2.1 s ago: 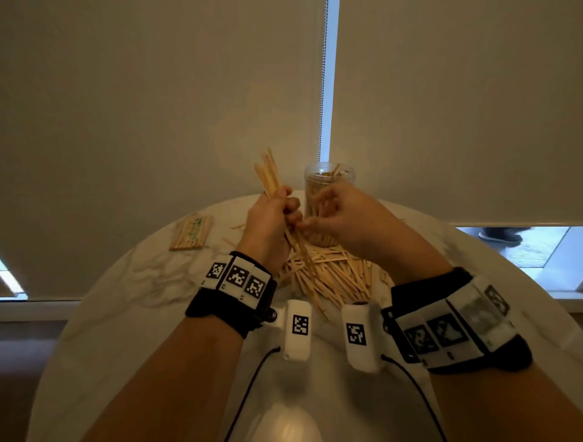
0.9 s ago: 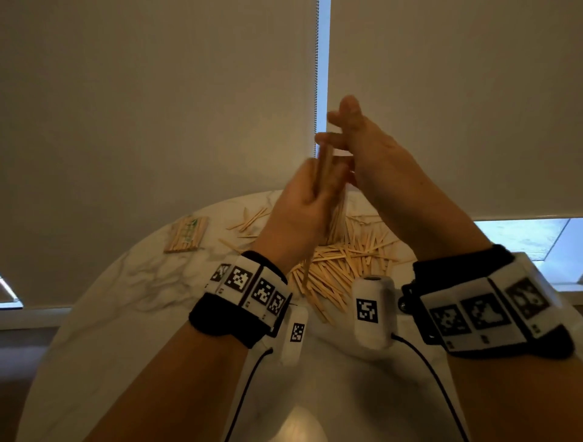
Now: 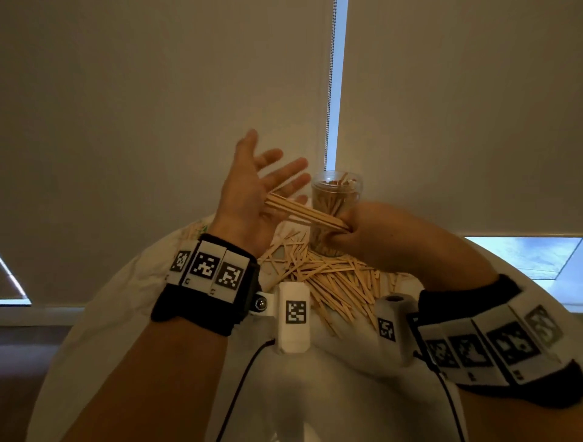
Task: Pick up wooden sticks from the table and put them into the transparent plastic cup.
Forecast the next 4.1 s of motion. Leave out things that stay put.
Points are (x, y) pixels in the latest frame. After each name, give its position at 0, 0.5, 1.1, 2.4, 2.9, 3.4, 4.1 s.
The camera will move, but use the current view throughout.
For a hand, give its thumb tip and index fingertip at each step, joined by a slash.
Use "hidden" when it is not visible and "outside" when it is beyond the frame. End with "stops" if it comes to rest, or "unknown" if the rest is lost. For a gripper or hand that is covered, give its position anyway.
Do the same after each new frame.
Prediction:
bundle of wooden sticks: (312, 215) (330, 232) (321, 218) (341, 203) hidden hidden hidden
left hand: (265, 135)/(290, 157) (346, 197)/(329, 233) (324, 196)/(331, 209) (352, 199)/(319, 183) (354, 205)/(316, 181) (307, 224)/(302, 210) (300, 264)/(297, 258)
right hand: (318, 234)/(330, 250) (323, 253)/(331, 251) (339, 178)/(345, 202) (335, 172)/(347, 176) (354, 135)/(354, 157) (347, 229)/(345, 228) (367, 282)/(368, 278)

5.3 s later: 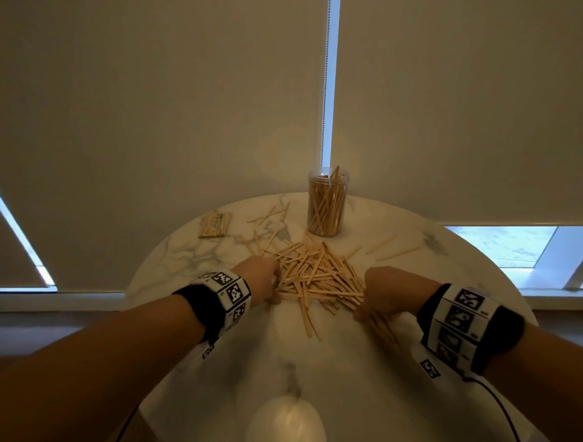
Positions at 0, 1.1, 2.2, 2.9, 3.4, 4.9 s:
bundle of wooden sticks: (375, 314) (389, 269) (291, 183) (298, 182) (361, 188) (303, 194)
left hand: (280, 300)/(277, 275) (268, 260)/(271, 268) (295, 174)/(306, 184) (301, 167)/(315, 177) (367, 185)/(361, 213) (286, 147)/(305, 158)
right hand: (352, 316)/(370, 302) (387, 266)/(384, 275) (302, 197)/(297, 196) (337, 174)/(337, 174) (365, 138)/(360, 127) (304, 207)/(314, 218)

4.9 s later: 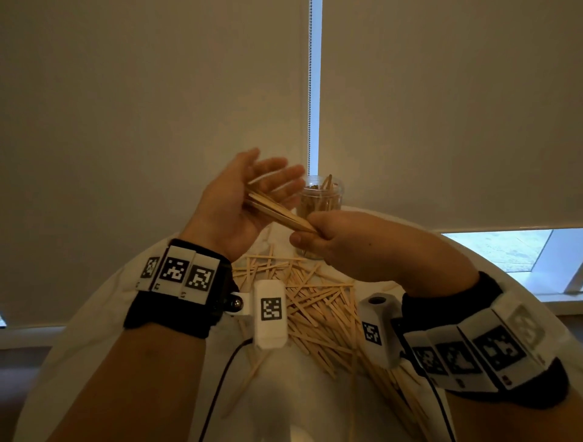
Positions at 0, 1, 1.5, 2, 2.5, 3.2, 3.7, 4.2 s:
bundle of wooden sticks: (287, 216) (329, 216) (310, 215) (364, 162) (324, 189) (322, 203) (323, 209) hidden
left hand: (261, 151)/(288, 165) (324, 184)/(331, 209) (297, 189)/(295, 217) (288, 212)/(287, 206) (333, 208)/(300, 186) (333, 208)/(297, 187) (333, 208)/(297, 188) (297, 233)/(280, 207)
right hand: (289, 234)/(304, 249) (336, 219)/(360, 227) (311, 190)/(329, 224) (383, 137)/(387, 172) (310, 170)/(327, 167) (320, 169)/(324, 173) (310, 178)/(322, 187) (365, 199)/(358, 208)

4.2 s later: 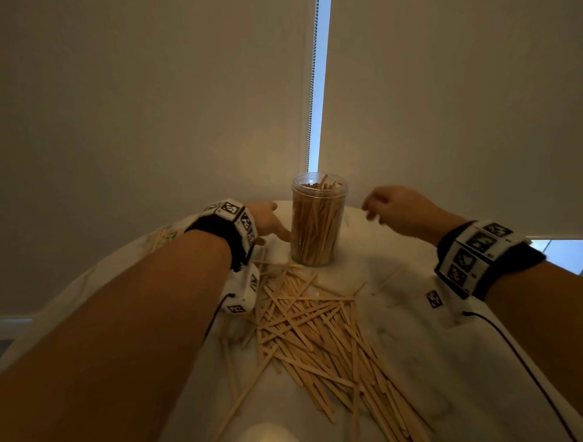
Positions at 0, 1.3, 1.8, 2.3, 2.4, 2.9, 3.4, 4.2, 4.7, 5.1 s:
bundle of wooden sticks: hidden (402, 432) (412, 426) (414, 385) (401, 361) (298, 249) (245, 213) (370, 201) (300, 183) (271, 166)
left hand: (293, 237)/(275, 205) (268, 352)/(209, 324) (269, 366)/(232, 370) (229, 328)/(228, 333) (234, 315)/(233, 323) (317, 214)/(323, 246) (249, 188)/(263, 205) (399, 200)/(383, 242) (326, 158)/(330, 196) (273, 135)/(289, 158)
right hand: (371, 202)/(363, 212) (367, 425)/(390, 384) (387, 424)/(401, 389) (392, 374)/(425, 392) (382, 354)/(405, 363) (297, 279)/(286, 272) (297, 239)/(291, 268) (376, 111)/(406, 60) (331, 150)/(356, 92) (277, 239)/(280, 230)

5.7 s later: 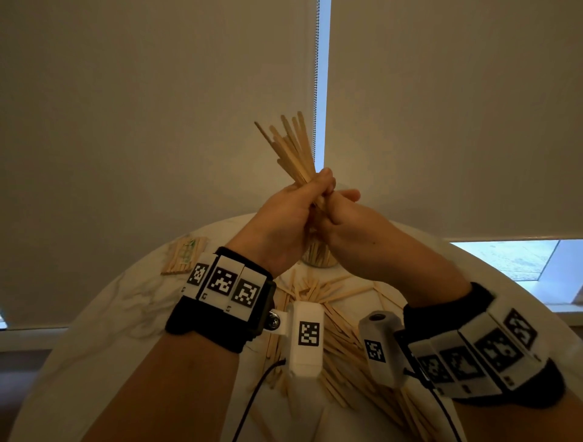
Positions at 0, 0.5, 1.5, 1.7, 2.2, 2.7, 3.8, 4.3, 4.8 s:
bundle of wooden sticks: (305, 173) (302, 224) (338, 229) (330, 222) (295, 207) (343, 188) (331, 198) (329, 210) (330, 211)
left hand: (329, 172)/(336, 190) (282, 158)/(296, 174) (360, 190)/(349, 223) (337, 190)/(318, 216) (292, 169)/(272, 192) (279, 176)/(289, 196) (344, 217)/(305, 190) stops
right hand: (310, 214)/(303, 200) (309, 248)/(318, 261) (341, 236)/(345, 238) (330, 230)/(340, 221) (309, 191)/(315, 222) (366, 169)/(367, 207) (322, 173)/(332, 166) (316, 189)/(320, 192) (319, 187)/(324, 190)

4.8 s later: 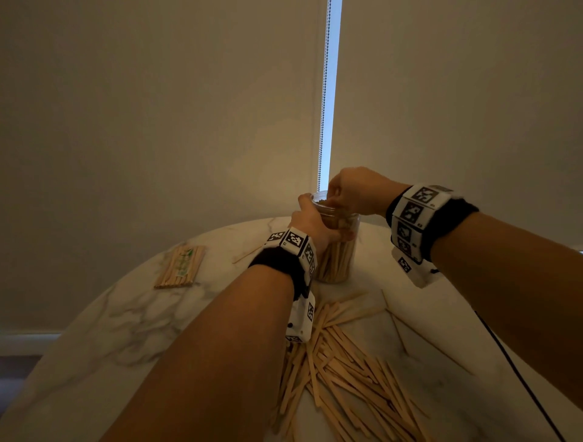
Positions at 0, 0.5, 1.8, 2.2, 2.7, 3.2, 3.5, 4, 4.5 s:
bundle of wooden sticks: hidden hidden hidden hidden (426, 437) (462, 415) (451, 383) (388, 303) (368, 239)
small bunch of wooden sticks: hidden hidden hidden hidden (263, 373) (246, 351) (212, 329) (257, 291) (276, 246)
left hand: (351, 233)/(311, 198) (350, 235)/(310, 197) (317, 250)/(280, 245) (327, 376)/(271, 338) (291, 372)/(247, 372) (245, 345)/(230, 369) (217, 342)/(218, 367) (262, 304)/(274, 312) (294, 238)/(298, 247)
right hand: (327, 197)/(332, 200) (323, 196)/(331, 199) (389, 289)/(411, 297) (359, 365)/(403, 383) (405, 440)/(410, 395) (439, 407)/(461, 421) (433, 372)/(441, 387) (380, 294)/(378, 303) (358, 232)/(356, 242)

